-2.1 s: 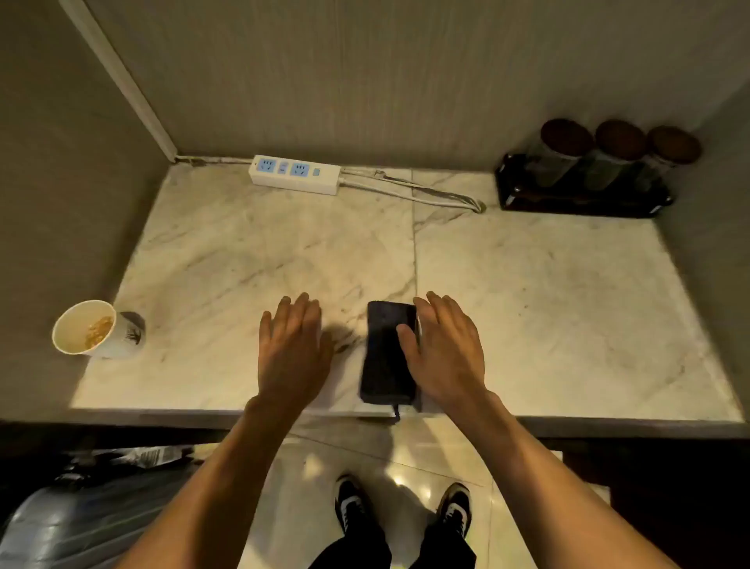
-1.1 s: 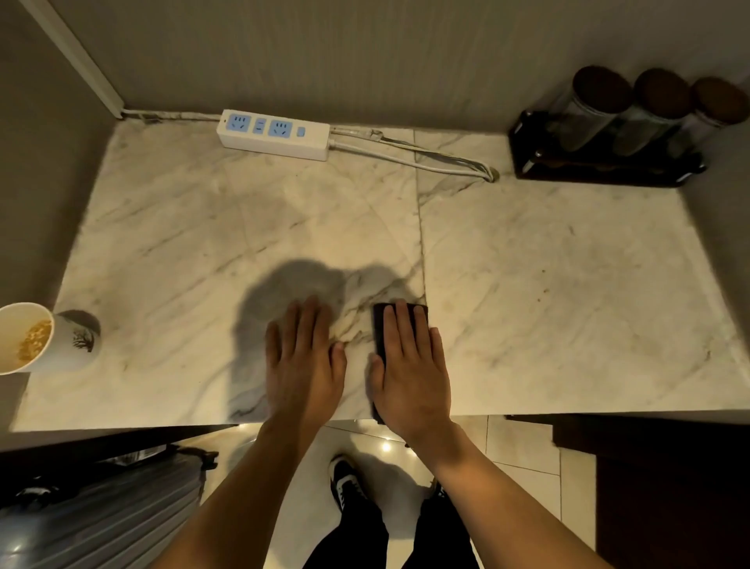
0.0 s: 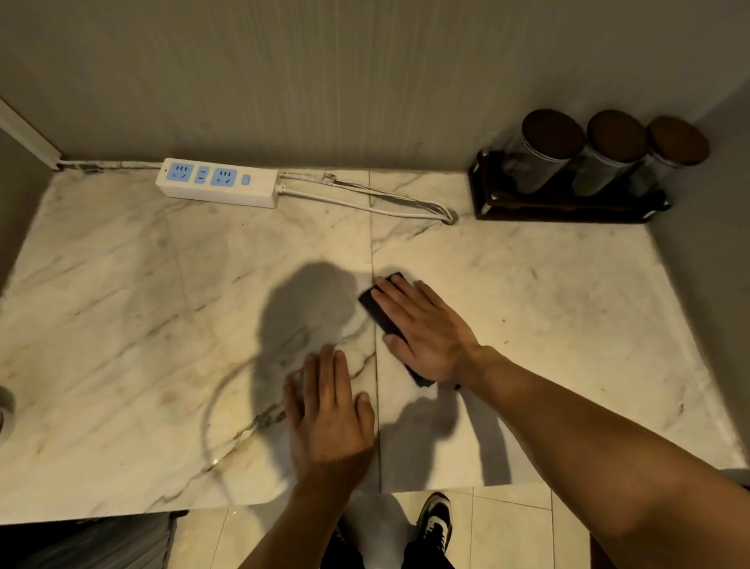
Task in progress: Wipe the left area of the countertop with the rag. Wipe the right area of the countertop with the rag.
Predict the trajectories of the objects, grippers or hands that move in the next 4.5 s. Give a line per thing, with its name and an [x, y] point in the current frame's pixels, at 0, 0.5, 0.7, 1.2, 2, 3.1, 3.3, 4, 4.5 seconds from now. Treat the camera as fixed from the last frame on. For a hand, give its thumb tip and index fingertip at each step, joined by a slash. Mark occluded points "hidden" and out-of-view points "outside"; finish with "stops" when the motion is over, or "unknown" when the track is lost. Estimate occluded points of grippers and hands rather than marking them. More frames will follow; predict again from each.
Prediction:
dark folded rag: [407, 328] [418, 272] [433, 284] [462, 369] [504, 431] [509, 276] [518, 280] [549, 393] [579, 428]
left hand: [360, 395]/[333, 360] [359, 389]/[335, 358] [359, 395]/[335, 359] [362, 396]/[334, 356] [424, 371]/[398, 333] [425, 371]/[397, 334] [426, 371]/[398, 332] [432, 372]/[403, 333] [479, 379]/[451, 342]
right hand: [386, 329]/[379, 283] [400, 258]/[423, 225] [416, 267]/[452, 243] [447, 350]/[489, 328] [477, 435]/[471, 379] [484, 266]/[500, 229] [504, 263]/[533, 240] [532, 370]/[573, 349] [550, 436]/[538, 379]

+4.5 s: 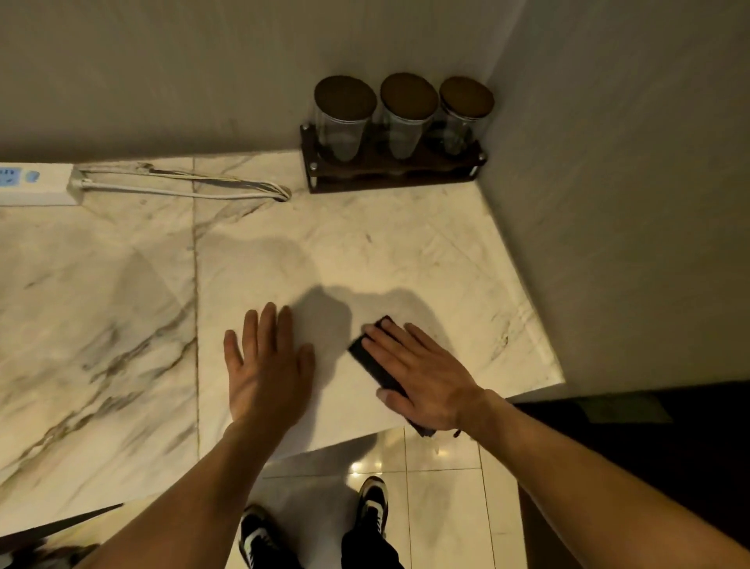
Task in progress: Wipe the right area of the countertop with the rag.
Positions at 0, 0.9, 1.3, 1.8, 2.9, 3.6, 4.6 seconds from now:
dark folded rag: [403, 374] [394, 247] [405, 232] [423, 316] [458, 299] [441, 221] [474, 284]
left hand: [305, 346]/[281, 315] [309, 340]/[283, 313] [308, 343]/[283, 314] [308, 343]/[283, 315] [353, 334]/[332, 305] stops
right hand: [379, 387]/[367, 335] [371, 246]/[372, 207] [392, 220]/[419, 198] [411, 298]/[447, 276] [435, 304]/[422, 262] [424, 209]/[442, 181] [462, 266]/[506, 255]

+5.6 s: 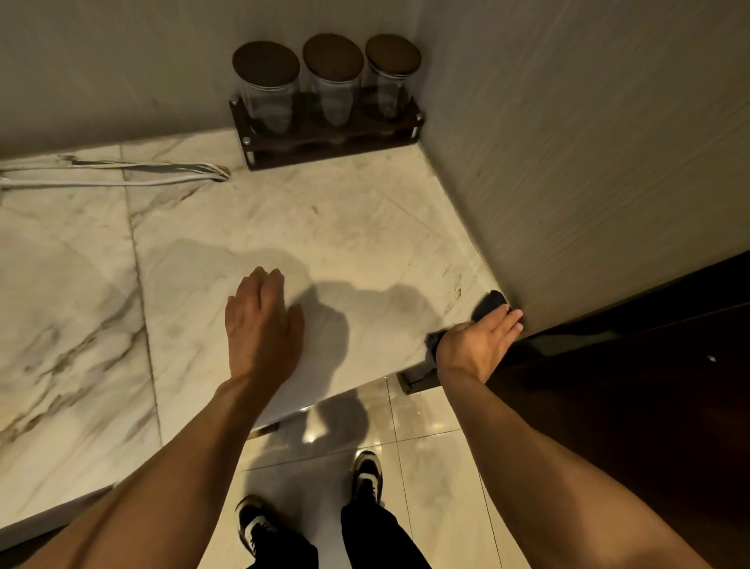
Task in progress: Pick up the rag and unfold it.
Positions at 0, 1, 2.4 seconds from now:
dark folded rag: [471, 327] [267, 460] [96, 410]
left hand: [290, 306]/[278, 285] [198, 410]/[217, 415] [75, 465]/[72, 469]
right hand: [476, 327]/[511, 308] [330, 392]/[264, 434] [105, 353]/[105, 335]

